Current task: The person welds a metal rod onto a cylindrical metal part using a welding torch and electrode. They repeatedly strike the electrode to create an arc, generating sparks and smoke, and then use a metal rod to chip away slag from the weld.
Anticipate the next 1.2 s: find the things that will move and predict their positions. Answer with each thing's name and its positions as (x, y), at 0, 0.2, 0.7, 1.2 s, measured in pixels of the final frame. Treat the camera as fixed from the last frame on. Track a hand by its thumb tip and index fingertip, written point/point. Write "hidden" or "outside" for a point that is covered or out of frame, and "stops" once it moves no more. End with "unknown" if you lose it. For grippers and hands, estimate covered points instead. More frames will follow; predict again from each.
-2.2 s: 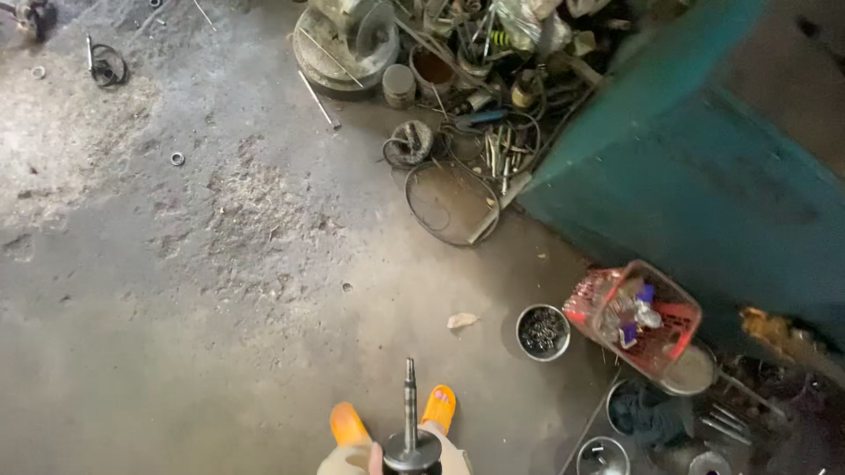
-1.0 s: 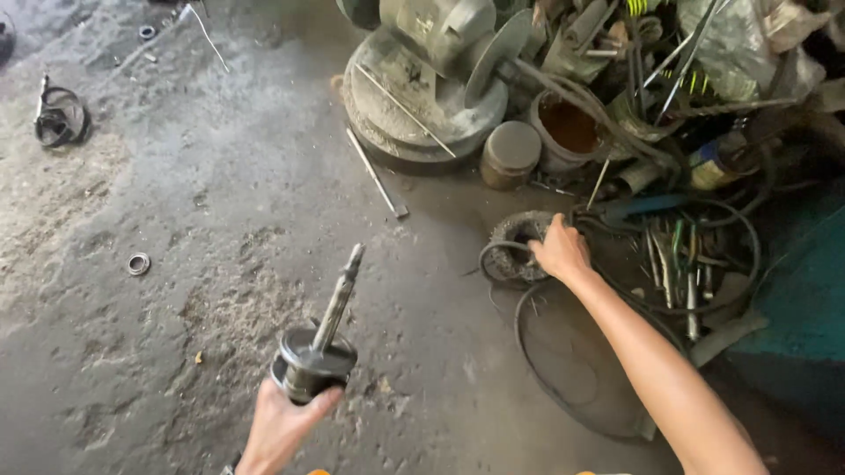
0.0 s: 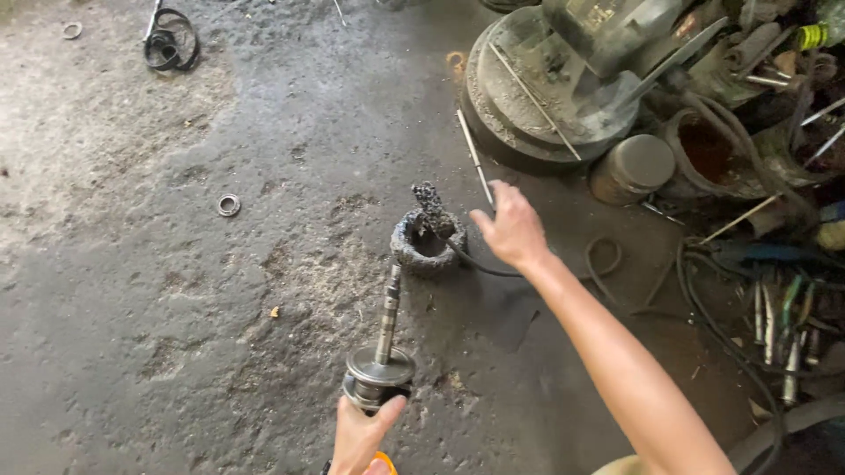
steel crankshaft: (380, 369) (381, 377) (374, 382) (363, 382)
spatter-covered metal ring with ground cable: (429, 240) (426, 238) (422, 227) (418, 183)
left hand: (400, 402)/(396, 385) (400, 410)/(395, 388) (394, 413)/(387, 389) (384, 413)/(379, 390)
right hand: (477, 212)/(496, 180) (442, 215)/(440, 185) (441, 206)/(421, 193) (429, 165)/(453, 168)

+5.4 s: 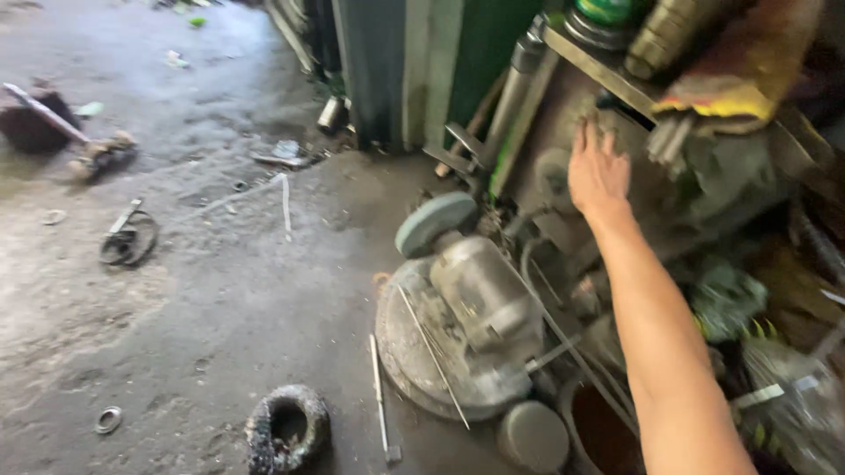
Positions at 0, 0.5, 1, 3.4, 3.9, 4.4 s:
steel crankshaft: hidden hidden outside (99, 473) (124, 416) (120, 403)
thin welding electrode: hidden hidden hidden hidden (555, 420) (382, 436)
right hand: (582, 160)/(586, 120) (573, 124)/(581, 100) (489, 182)/(504, 174) unknown

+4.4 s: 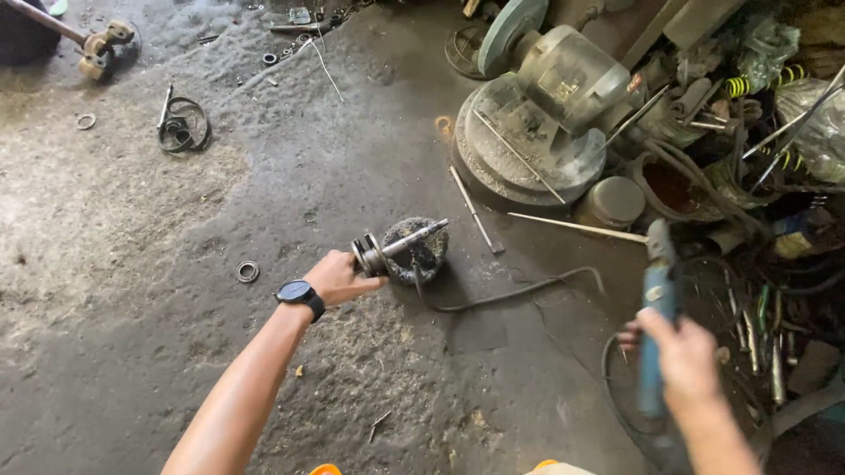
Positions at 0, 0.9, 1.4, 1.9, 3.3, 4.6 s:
steel crankshaft: (372, 255) (375, 254) (392, 358) (358, 344) (368, 338) (368, 338)
blue electrode holder: (656, 317) (542, 360) (600, 383) (750, 405) (533, 349) (528, 349)
thin welding electrode: (578, 227) (503, 293) (541, 304) (657, 303) (425, 256) (420, 272)
left hand: (383, 283)/(366, 273) (385, 272)/(371, 265) (388, 364)/(380, 377) (361, 350)/(348, 355) (460, 265)/(471, 260) (459, 277)/(469, 276)
right hand: (646, 313)/(642, 315) (530, 380)/(545, 381) (584, 402)/(607, 399) (718, 421)/(743, 416) (513, 362)/(515, 368) (507, 360)/(509, 367)

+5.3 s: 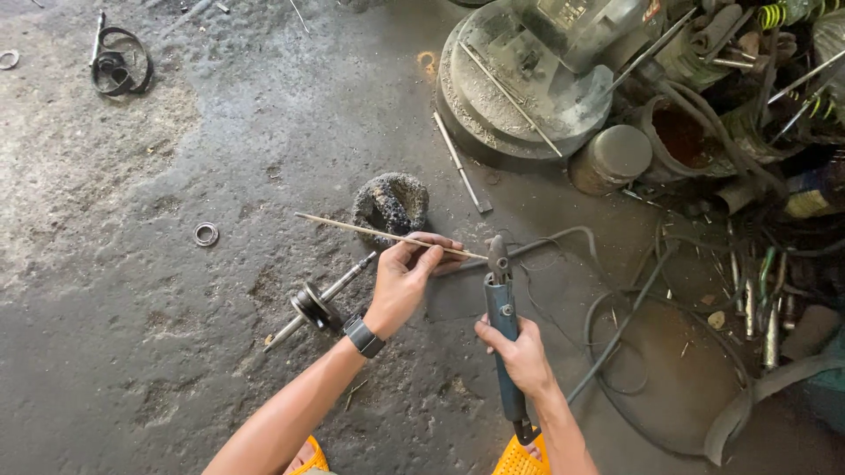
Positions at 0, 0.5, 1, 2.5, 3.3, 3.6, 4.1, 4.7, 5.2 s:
blue electrode holder: (502, 314) (642, 318) (626, 332) (514, 324) (516, 327) (511, 326) stops
thin welding electrode: (391, 236) (584, 184) (561, 216) (396, 245) (387, 234) (388, 238) (391, 240) stops
left hand: (437, 247)/(448, 242) (305, 305)/(286, 308) (434, 300)/(433, 275) (457, 263)/(468, 256) (440, 249)/(451, 242) (445, 254)/(456, 247) stops
right hand: (478, 326)/(480, 329) (630, 331)/(621, 294) (600, 352)/(599, 329) (492, 340)/(497, 342) (492, 343)/(497, 339) (488, 342)/(495, 343) (486, 342)/(494, 333) (486, 347)/(496, 343) (485, 342)/(495, 333)

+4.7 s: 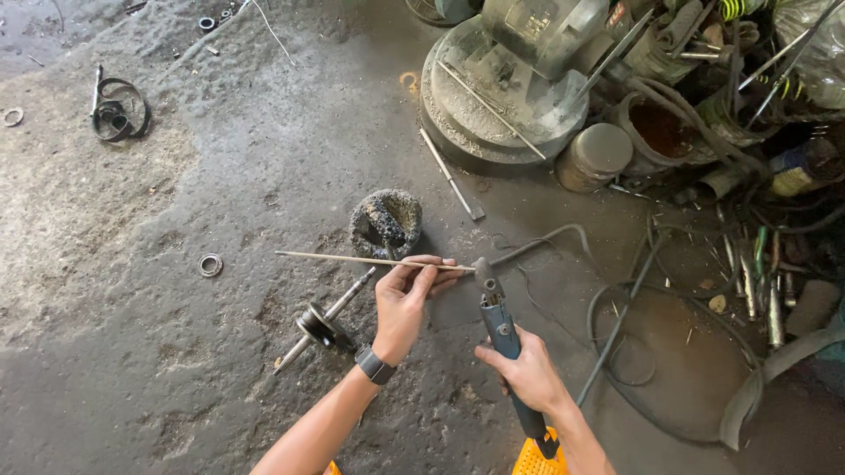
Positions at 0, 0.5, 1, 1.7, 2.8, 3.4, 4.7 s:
steel crankshaft: (321, 326) (321, 326) (321, 326) (321, 326) (338, 331) (326, 339) (326, 339)
blue electrode holder: (500, 329) (499, 327) (500, 330) (500, 329) (649, 344) (535, 310) (506, 314)
thin welding electrode: (376, 261) (377, 262) (378, 265) (377, 263) (559, 251) (402, 239) (381, 260)
left hand: (429, 268)/(439, 261) (428, 265)/(438, 255) (427, 265)/(437, 263) (424, 264)/(436, 259) (324, 317)/(328, 345) (444, 255)/(456, 230) (436, 266)/(446, 257)
right hand: (479, 352)/(489, 348) (477, 347)/(487, 338) (479, 350)/(489, 346) (478, 350)/(490, 345) (641, 371)/(638, 351) (519, 344)/(523, 337) (486, 337)/(496, 326)

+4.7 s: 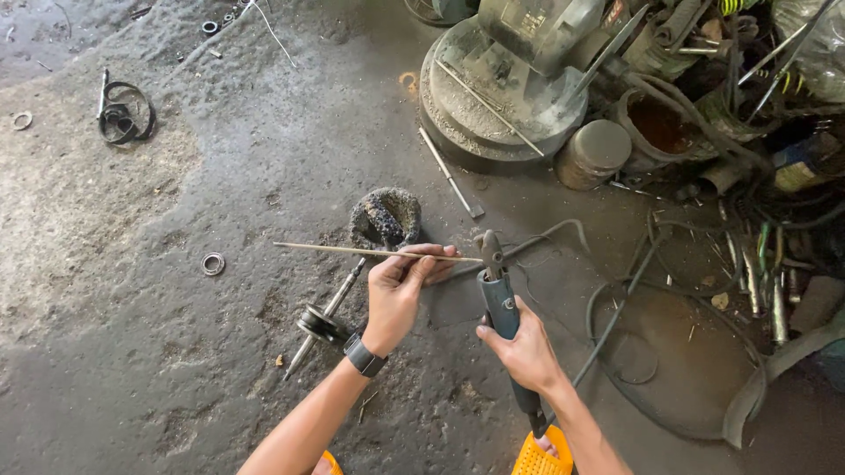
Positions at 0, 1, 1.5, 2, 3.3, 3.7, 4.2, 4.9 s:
steel crankshaft: (321, 326) (321, 326) (333, 330) (321, 287) (341, 265) stops
blue electrode holder: (500, 306) (596, 315) (580, 322) (568, 346) (490, 356) (495, 356) stops
thin welding electrode: (376, 252) (523, 189) (517, 224) (510, 241) (420, 278) (421, 280) (422, 281) (429, 278)
left hand: (429, 257)/(439, 248) (305, 310)/(300, 307) (327, 323)/(332, 349) (349, 297)/(325, 296) (370, 279)/(348, 270) stops
right hand: (481, 328)/(491, 318) (590, 332)/(573, 302) (565, 348)/(568, 334) (553, 366)/(552, 356) (486, 376)/(499, 359) (489, 379)/(501, 361) stops

